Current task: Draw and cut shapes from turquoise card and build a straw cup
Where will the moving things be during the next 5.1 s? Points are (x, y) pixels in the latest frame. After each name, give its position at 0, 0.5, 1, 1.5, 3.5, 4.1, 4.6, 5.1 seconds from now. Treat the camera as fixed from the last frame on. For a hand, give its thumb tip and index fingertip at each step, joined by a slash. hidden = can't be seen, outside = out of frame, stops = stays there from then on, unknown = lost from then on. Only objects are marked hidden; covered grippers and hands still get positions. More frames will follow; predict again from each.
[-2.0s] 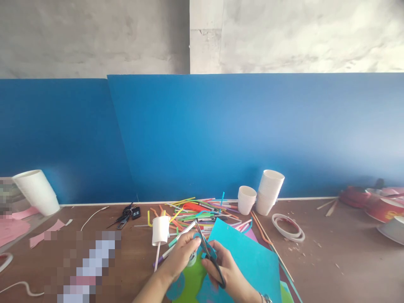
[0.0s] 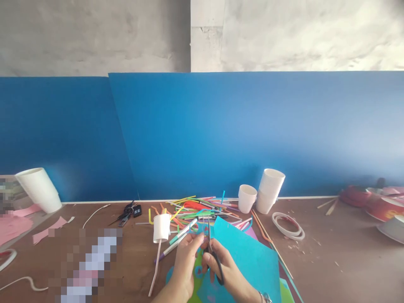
left hand: (204, 234)/(204, 240) (209, 238)/(208, 242) (208, 236)/(204, 246) (209, 237)/(204, 249) (208, 234)/(206, 238) stops

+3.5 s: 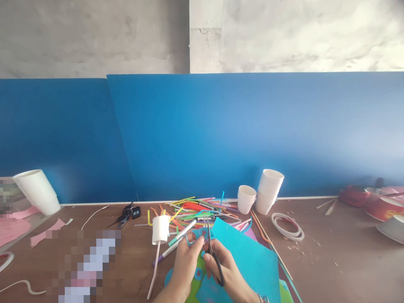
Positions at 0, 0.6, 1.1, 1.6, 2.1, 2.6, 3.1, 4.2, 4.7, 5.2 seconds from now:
black-handled scissors: (213, 253) (212, 253) (212, 253) (212, 254) (212, 252) (212, 252) (212, 252) (217, 248) (223, 241) (212, 254)
small turquoise card cutout: (199, 236) (199, 236) (199, 236) (199, 235) (198, 233) (197, 232) (197, 234) (195, 230) (206, 242) (204, 239)
left hand: (207, 236)/(205, 239) (204, 237)/(203, 239) (206, 236)/(204, 240) (204, 235)/(202, 239) (203, 234)/(203, 233) (200, 231)/(197, 229) (205, 234)/(203, 227) (199, 234)/(195, 229) (209, 248)/(208, 250) unknown
right hand: (204, 253)/(204, 255) (204, 253)/(205, 255) (205, 254)/(205, 255) (204, 252)/(204, 254) (204, 251)/(206, 256) (203, 252)/(205, 256) (203, 253)/(203, 255) (207, 245)/(207, 244) (213, 240)/(214, 237) (202, 254)/(201, 254)

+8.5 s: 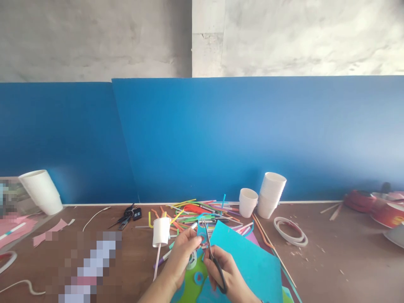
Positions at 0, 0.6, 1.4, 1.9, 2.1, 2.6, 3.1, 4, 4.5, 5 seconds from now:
left hand: (201, 236)/(198, 241) (206, 242)/(206, 244) (204, 239)/(205, 241) (207, 240)/(206, 245) (209, 240)/(207, 245) (206, 242)/(205, 244) (203, 240)/(204, 240) (206, 242)/(205, 243) (205, 241)/(203, 243) (203, 239)/(202, 238)

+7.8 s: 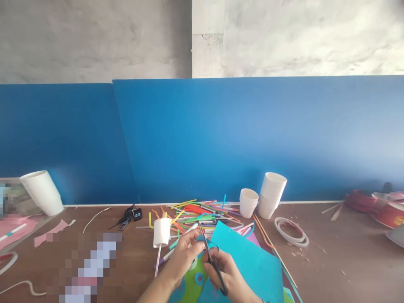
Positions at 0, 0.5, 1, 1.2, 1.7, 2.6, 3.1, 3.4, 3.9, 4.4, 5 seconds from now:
black-handled scissors: (211, 260) (212, 259) (212, 259) (212, 259) (212, 260) (212, 259) (211, 261) (210, 262) (209, 267) (216, 251) (215, 251)
small turquoise card cutout: (201, 240) (200, 238) (200, 238) (200, 238) (201, 239) (200, 239) (199, 240) (196, 241) (193, 244) (194, 251) (200, 249)
right hand: (202, 262)/(205, 266) (202, 261)/(204, 265) (201, 262)/(203, 262) (202, 262)/(204, 262) (202, 261)/(203, 255) (202, 262)/(204, 249) (201, 263)/(203, 251) (200, 266)/(202, 253) (199, 274)/(202, 260) (207, 250)/(209, 246) (206, 251)/(208, 248)

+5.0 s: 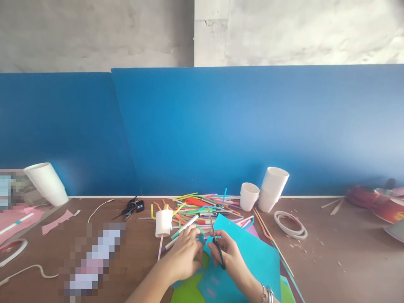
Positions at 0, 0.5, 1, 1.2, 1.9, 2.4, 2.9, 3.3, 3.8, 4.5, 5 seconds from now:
black-handled scissors: (215, 242) (213, 247) (212, 249) (212, 249) (212, 249) (217, 247) (226, 246) (226, 249) (223, 245) stops
small turquoise card cutout: (201, 239) (202, 231) (203, 232) (203, 232) (202, 232) (200, 239) (198, 251) (198, 256) (198, 263) hidden hidden
white paper cup with straws attached: (163, 223) (163, 223) (163, 223) (163, 223) (163, 223) (163, 223) (163, 223) (163, 223) (165, 222) (164, 219) (171, 227)
left hand: (200, 270)/(202, 263) (202, 230)/(200, 228) (204, 232)/(202, 229) (203, 233)/(202, 229) (203, 233)/(199, 229) (200, 237)/(200, 233) (194, 252)/(201, 251) (195, 263)/(207, 268) (166, 216)/(165, 215) (168, 219)/(159, 222) (172, 229)/(162, 234)
right hand: (206, 241)/(209, 238) (203, 249)/(204, 245) (203, 253)/(203, 250) (203, 253)/(203, 250) (203, 253)/(205, 253) (209, 245)/(213, 241) (227, 251)/(227, 238) (226, 256)/(226, 242) (229, 248)/(227, 239) (179, 280)/(178, 263) (184, 271)/(179, 269)

